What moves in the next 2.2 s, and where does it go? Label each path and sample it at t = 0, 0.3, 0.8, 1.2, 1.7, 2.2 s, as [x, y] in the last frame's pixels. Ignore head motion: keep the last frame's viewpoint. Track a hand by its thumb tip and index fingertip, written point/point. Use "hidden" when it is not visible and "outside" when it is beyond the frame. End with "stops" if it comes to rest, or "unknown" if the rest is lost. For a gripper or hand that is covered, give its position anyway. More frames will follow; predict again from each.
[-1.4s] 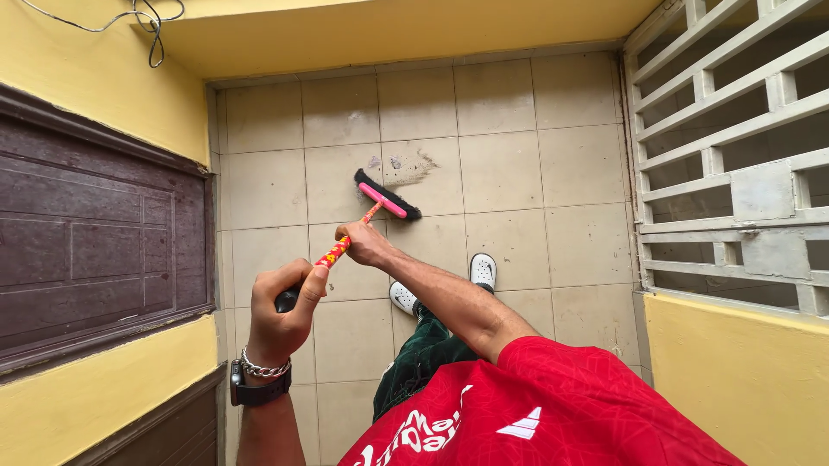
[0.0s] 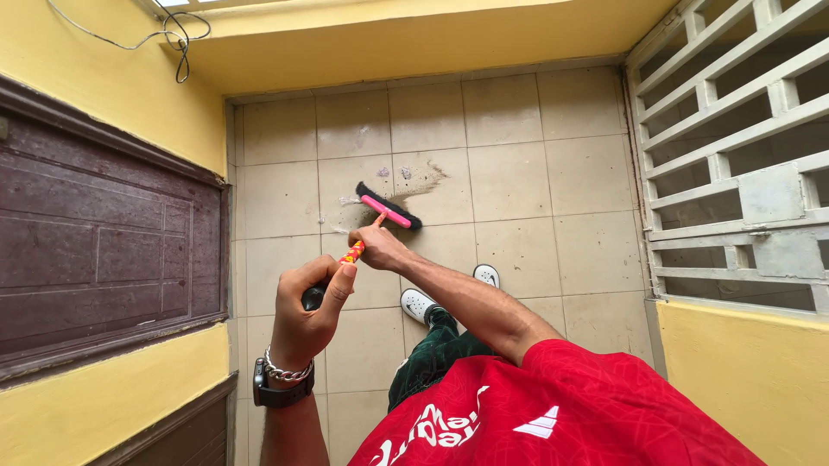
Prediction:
pink broom with black bristles and patterned handle: [377, 223] [477, 192] [523, 172] [463, 166] [505, 114] [522, 108]
left hand: [351, 268]/[345, 290] [442, 230]/[429, 248] [480, 182]/[474, 203] [411, 175]/[418, 204] [502, 114]/[494, 145] [493, 102]/[488, 129]
right hand: [354, 252]/[354, 249] [444, 213]/[443, 209] [480, 198]/[478, 199] [416, 211]/[412, 212] [455, 166]/[449, 167] [482, 151]/[480, 150]

